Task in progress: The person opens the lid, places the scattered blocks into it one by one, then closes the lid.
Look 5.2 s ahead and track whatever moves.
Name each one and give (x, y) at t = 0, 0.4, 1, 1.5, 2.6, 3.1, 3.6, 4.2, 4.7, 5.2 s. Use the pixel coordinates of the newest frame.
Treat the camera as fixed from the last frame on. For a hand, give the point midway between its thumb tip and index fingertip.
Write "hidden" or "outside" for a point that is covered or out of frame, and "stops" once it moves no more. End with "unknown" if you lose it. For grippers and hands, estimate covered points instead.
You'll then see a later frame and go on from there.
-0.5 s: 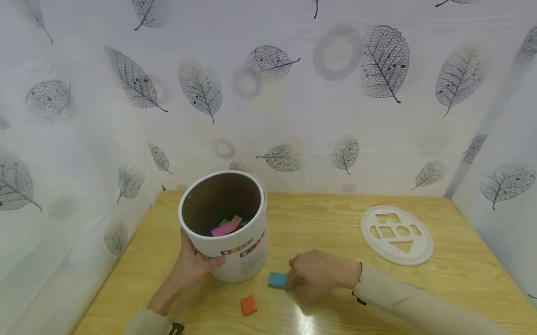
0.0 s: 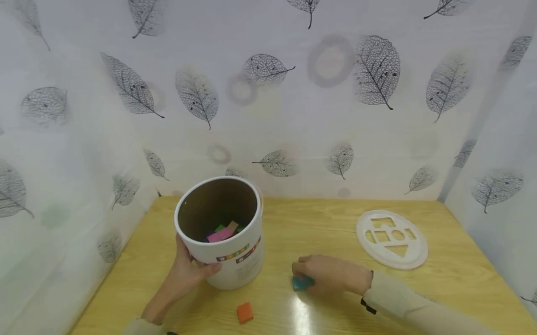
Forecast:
blue rectangular block: (302, 283) (301, 283) (302, 239) (310, 221) (242, 197) (218, 206) (220, 201) (239, 229) stops
orange square block: (244, 313) (244, 313) (244, 313) (244, 313) (244, 313) (244, 313) (244, 313) (244, 313) (244, 311) (278, 299)
right hand: (302, 288) (297, 289) (301, 243) (310, 226) (240, 203) (213, 211) (214, 206) (229, 219) (248, 334) (286, 314)

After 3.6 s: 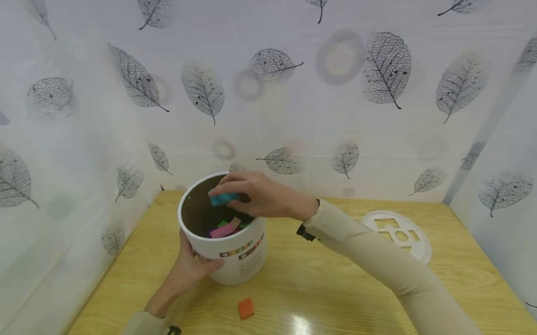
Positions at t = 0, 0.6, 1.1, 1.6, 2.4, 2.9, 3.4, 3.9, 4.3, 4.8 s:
blue rectangular block: (224, 197) (243, 226) stops
orange square block: (246, 308) (246, 308) (246, 308) (280, 296) (294, 285) (303, 278) (303, 237) (301, 206) (286, 187) (268, 184)
right hand: (219, 202) (234, 216) (249, 330) (288, 312) (294, 299) (298, 287) (296, 239) (296, 217) (283, 198) (265, 194)

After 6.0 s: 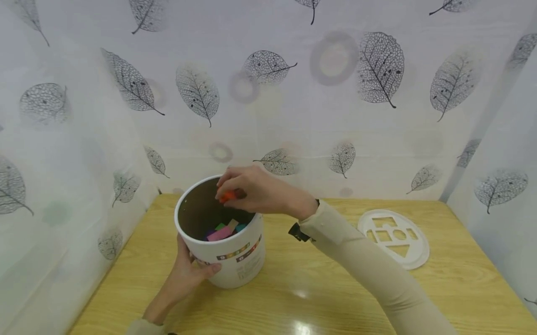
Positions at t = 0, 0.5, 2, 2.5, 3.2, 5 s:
white shape-sorter lid: (394, 238) (394, 238) hidden (358, 234) (293, 168) (216, 206)
right hand: (222, 204) (252, 193) unknown

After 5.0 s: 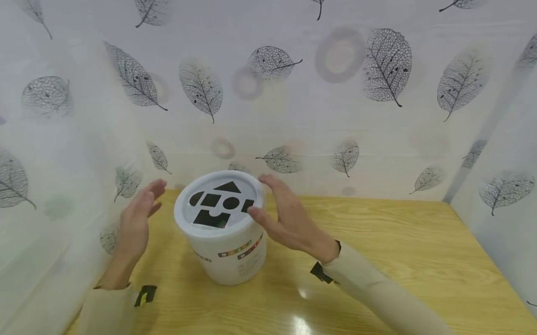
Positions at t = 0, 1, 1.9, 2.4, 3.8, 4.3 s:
white shape-sorter lid: (219, 204) (223, 205) (221, 205) (220, 205) (320, 224) (311, 213)
white toy bucket: (225, 233) (225, 233) (225, 233) (225, 232) (318, 250) (309, 237)
right hand: (252, 194) (239, 195) (264, 209) (261, 206) (346, 245) (335, 233)

